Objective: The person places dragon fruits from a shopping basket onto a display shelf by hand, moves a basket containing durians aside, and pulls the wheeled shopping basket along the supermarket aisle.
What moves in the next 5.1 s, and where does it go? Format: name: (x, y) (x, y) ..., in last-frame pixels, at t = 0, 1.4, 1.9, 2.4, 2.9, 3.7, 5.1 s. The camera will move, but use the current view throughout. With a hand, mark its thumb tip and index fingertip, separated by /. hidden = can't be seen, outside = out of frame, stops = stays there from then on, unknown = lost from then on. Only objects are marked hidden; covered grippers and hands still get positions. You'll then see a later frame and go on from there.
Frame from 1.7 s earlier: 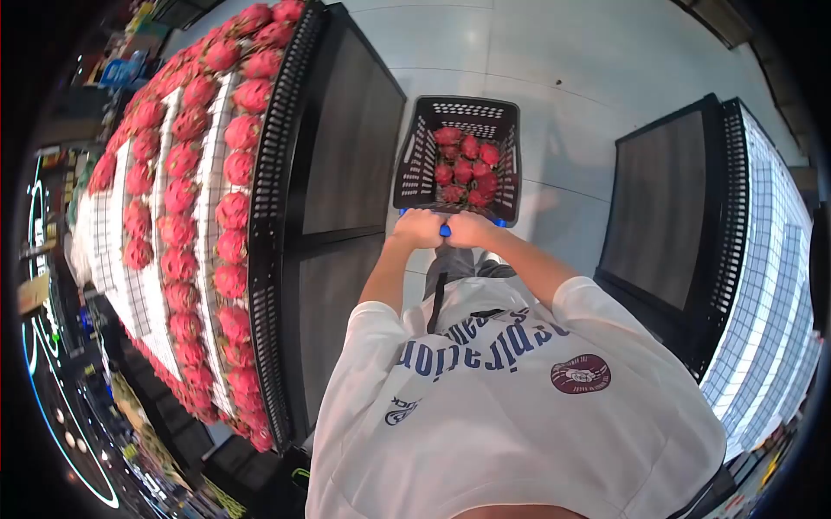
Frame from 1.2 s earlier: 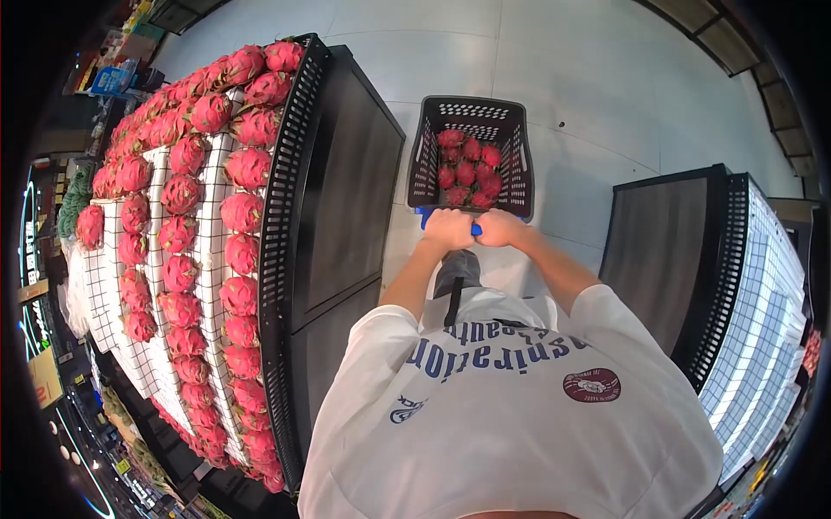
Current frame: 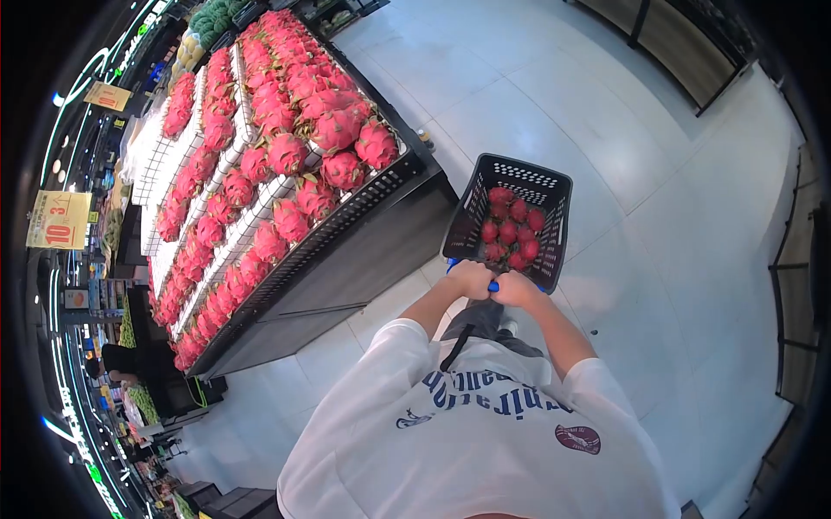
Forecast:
black wheeled shopping basket with blue handle: (510, 223) (520, 58) (497, 40) (465, 26) (449, 13) outside outside
left hand: (484, 292)/(486, 285) (546, 95)/(542, 97) (530, 66)/(526, 67) (502, 43)/(500, 45) (480, 26)/(478, 29) (444, 6)/(441, 9) outside
right hand: (494, 293)/(498, 291) (556, 94)/(557, 97) (538, 66)/(538, 68) (510, 42)/(514, 44) (487, 26)/(491, 28) (451, 4)/(451, 7) outside

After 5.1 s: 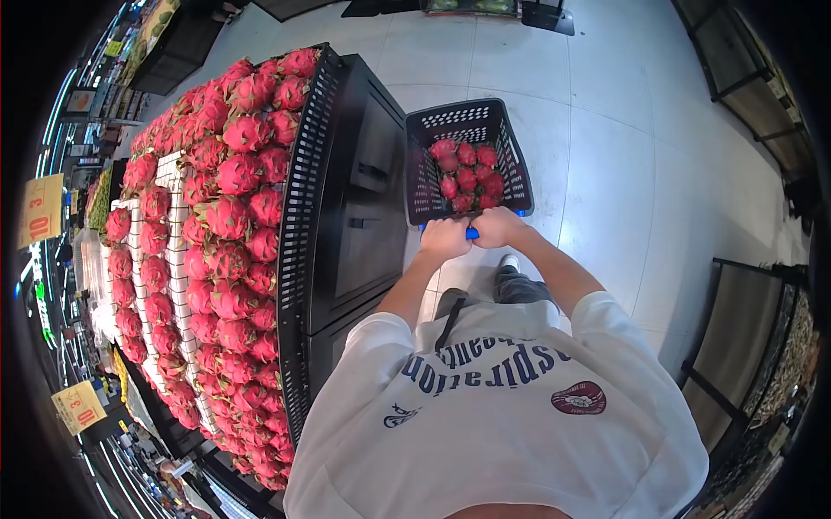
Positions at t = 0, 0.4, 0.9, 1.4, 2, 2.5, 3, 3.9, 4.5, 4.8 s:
black wheeled shopping basket with blue handle: (466, 163) (450, 115) (419, 70) (420, 40) (424, 23) (404, 15) (363, 20) (308, 15) (282, 22) (265, 32)
left hand: (465, 237)/(466, 225) (455, 178)/(453, 172) (442, 117)/(440, 112) (444, 83)/(440, 78) (451, 60)/(447, 59) (439, 38)/(434, 39) (415, 18)/(412, 20) (349, 6)/(344, 10) (315, 13)/(312, 17) (295, 19)/(295, 24)
right hand: (479, 238)/(485, 234) (469, 179)/(473, 177) (452, 117)/(456, 114) (454, 82)/(457, 81) (463, 56)/(463, 57) (450, 37)/(451, 38) (422, 12)/(424, 13) (354, 1)/(353, 4) (318, 7)/(320, 9) (300, 15)/(301, 17)

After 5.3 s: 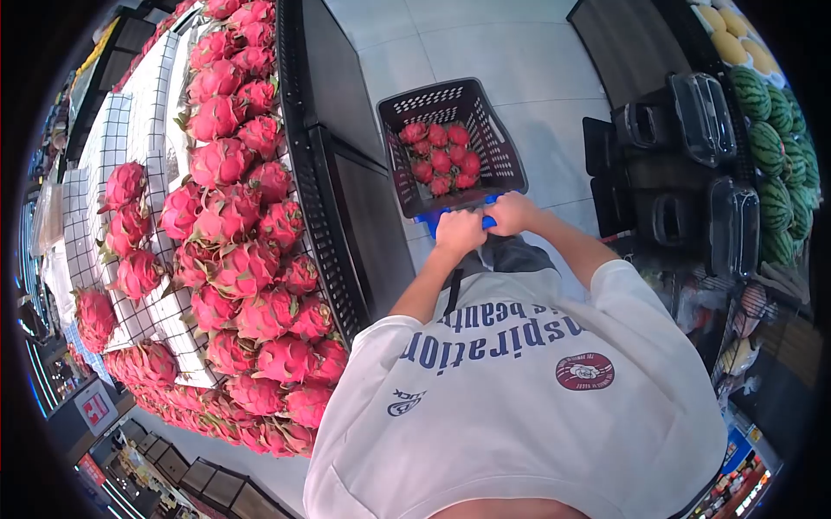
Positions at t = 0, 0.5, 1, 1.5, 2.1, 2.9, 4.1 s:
black wheeled shopping basket with blue handle: (449, 148) (442, 96) (433, 53) (417, 36) (391, 23) stops
left hand: (480, 227)/(475, 221) (469, 168)/(461, 162) (448, 115)/(442, 111) (434, 89)/(429, 90) (423, 66)/(418, 67) (418, 59)/(414, 60) (415, 61)/(412, 60)
right hand: (491, 230)/(490, 220) (479, 171)/(479, 165) (460, 118)/(462, 116) (447, 91)/(448, 88) (434, 67)/(436, 66) (430, 63)/(428, 63) (427, 61)/(428, 60)

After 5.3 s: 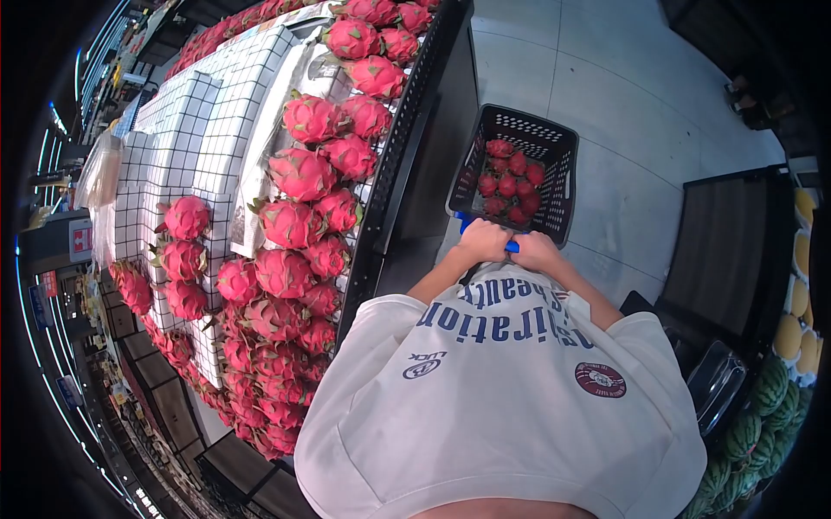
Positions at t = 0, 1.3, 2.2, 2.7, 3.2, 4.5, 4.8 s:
left hand: (503, 252)/(503, 244) outside outside outside (409, 493)/(387, 507) outside outside

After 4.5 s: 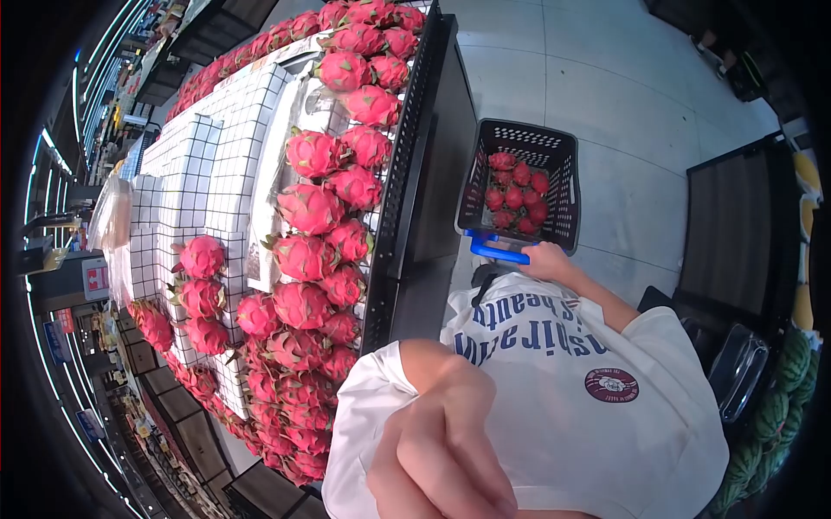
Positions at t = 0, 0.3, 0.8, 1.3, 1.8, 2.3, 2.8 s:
left hand: outside outside (402, 518)/(422, 516) (457, 513)/(479, 494) (462, 486)/outside (514, 192)/(528, 172) (438, 169)/(443, 143)

